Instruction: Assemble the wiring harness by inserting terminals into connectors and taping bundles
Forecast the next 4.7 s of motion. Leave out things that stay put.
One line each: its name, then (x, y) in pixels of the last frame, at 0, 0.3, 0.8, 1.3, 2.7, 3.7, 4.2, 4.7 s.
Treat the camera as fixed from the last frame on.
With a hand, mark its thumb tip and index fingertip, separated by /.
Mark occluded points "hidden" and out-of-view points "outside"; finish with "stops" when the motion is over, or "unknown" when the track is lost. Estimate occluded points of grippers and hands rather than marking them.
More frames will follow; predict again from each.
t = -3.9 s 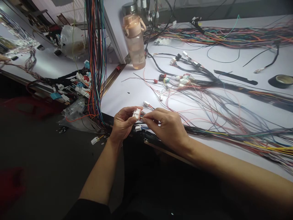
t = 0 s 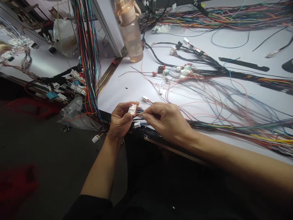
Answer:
white connector with attached wire bundle: (133, 109) (132, 110) (133, 106) (142, 106) (136, 112) (133, 112) (131, 111) (131, 108)
left hand: (131, 115)/(131, 106) (131, 115)/(130, 105) (131, 109)/(131, 100) (137, 109)/(139, 99) (135, 115)/(133, 105) (130, 114)/(130, 107) (131, 115)/(128, 107) (131, 110)/(128, 103)
right hand: (145, 114)/(144, 119) (145, 114)/(143, 119) (149, 113)/(147, 118) (158, 114)/(154, 119) (177, 118)/(173, 126) (106, 62)/(105, 65) (124, 69)/(124, 72) (185, 114)/(177, 108)

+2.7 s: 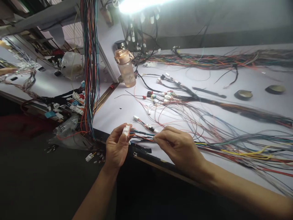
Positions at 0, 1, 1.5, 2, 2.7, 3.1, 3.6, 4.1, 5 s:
white connector with attached wire bundle: (126, 131) (125, 130) (124, 129) (124, 127) (125, 126) (125, 127) (125, 127) (125, 127) (128, 125)
black-taped branched wiring harness: (198, 99) (198, 99) (198, 99) (198, 99) (198, 99) (201, 98) (203, 95) (200, 94) (200, 94)
left hand: (126, 133)/(125, 125) (123, 132)/(123, 126) (123, 133)/(122, 125) (123, 129)/(122, 122) (125, 128)/(123, 122) (124, 129)/(123, 123) (123, 129)/(122, 123) (123, 128)/(123, 123) (128, 127)/(127, 120)
right hand: (158, 136)/(155, 142) (107, 87)/(106, 89) (120, 94)/(120, 96) (170, 132)/(164, 126) (175, 127)/(169, 122) (182, 113)/(176, 107) (183, 100)/(180, 95) (183, 102)/(180, 99) (178, 146)/(175, 140)

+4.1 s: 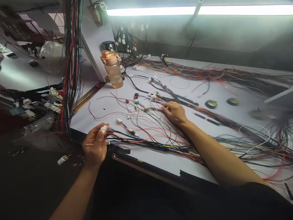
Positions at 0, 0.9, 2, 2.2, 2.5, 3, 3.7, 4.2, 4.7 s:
white connector with attached wire bundle: (104, 129) (108, 126) (109, 129) (109, 128) (109, 126) (108, 128) (109, 129) (111, 128) (115, 128)
left hand: (102, 131)/(103, 125) (108, 129)/(108, 122) (113, 133)/(114, 127) (113, 133)/(114, 126) (113, 130)/(114, 123) (112, 134)/(112, 123) (141, 154)/(144, 138) (140, 152)/(145, 138) (140, 151)/(145, 137)
right hand: (163, 107)/(161, 105) (154, 147)/(152, 143) (155, 147)/(151, 143) (154, 148)/(152, 144) (155, 148)/(152, 144) (154, 148)/(152, 144) (154, 146)/(152, 143) (165, 136)/(161, 131) (215, 153)/(210, 147)

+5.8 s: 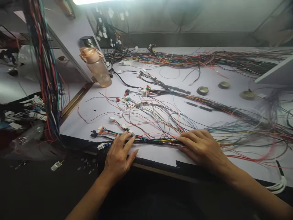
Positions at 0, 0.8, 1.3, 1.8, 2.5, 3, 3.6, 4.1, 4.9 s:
thin red wire: hidden (120, 121) (120, 121) (127, 123) (123, 126) (112, 139) (102, 188) (102, 191) (103, 196)
left hand: (134, 150)/(136, 138) (136, 154)/(134, 140) (135, 153)/(134, 140) (136, 153)/(134, 139) (136, 154)/(134, 140) (105, 136)/(113, 128) (74, 147)/(79, 148) (117, 167)/(127, 173) (109, 158)/(112, 159)
right hand: (181, 145)/(178, 139) (149, 133)/(147, 133) (145, 129)/(144, 128) (143, 125)/(141, 128) (134, 122)/(136, 124) (134, 132)/(138, 135) (147, 160)/(147, 161) (111, 146)/(112, 154) (110, 167)/(116, 176)

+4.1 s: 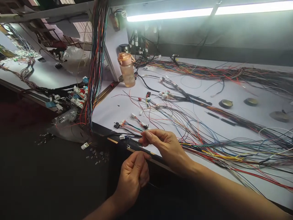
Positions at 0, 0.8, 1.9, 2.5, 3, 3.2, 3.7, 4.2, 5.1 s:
white connector with attached wire bundle: (123, 123) (123, 123) (123, 123) (123, 123) (123, 123) (122, 123) (118, 127) (117, 133) (120, 139)
thin red wire: (147, 160) (149, 163) (144, 156) (144, 155) (148, 156) (159, 174) (144, 167) (139, 176) (135, 175)
left hand: (142, 154)/(150, 161) (137, 143)/(139, 145) (136, 145)/(138, 147) (136, 146)/(138, 147) (121, 128)/(119, 117) (124, 128)/(125, 118) (120, 134)/(121, 121) (118, 141)/(119, 127) (122, 148)/(121, 133)
right hand: (145, 132)/(142, 140) (141, 150)/(143, 160) (144, 150)/(143, 154) (146, 149)/(143, 153) (147, 146)/(147, 151) (147, 143)/(147, 147) (136, 135)/(135, 139) (127, 139)/(128, 143) (127, 142)/(127, 145)

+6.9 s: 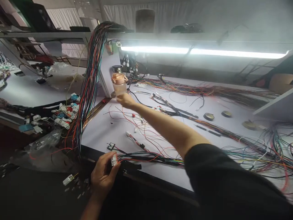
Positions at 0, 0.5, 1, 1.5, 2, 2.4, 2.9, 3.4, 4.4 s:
thin red wire: (137, 131) (151, 161) stops
left hand: (117, 163)/(113, 154) (115, 161)/(112, 151) (115, 160)/(113, 150) (115, 160)/(113, 151) (115, 161)/(113, 151) (115, 161)/(113, 151) (116, 160)/(114, 151) (115, 160)/(113, 151) (118, 158)/(117, 149)
right hand: (121, 101)/(120, 104) (163, 137)/(159, 136) (155, 144)/(155, 145) (153, 144)/(152, 144) (155, 139)/(155, 141) (157, 135)/(157, 137) (158, 138)/(158, 139) (153, 144)/(152, 147) (155, 131)/(155, 134)

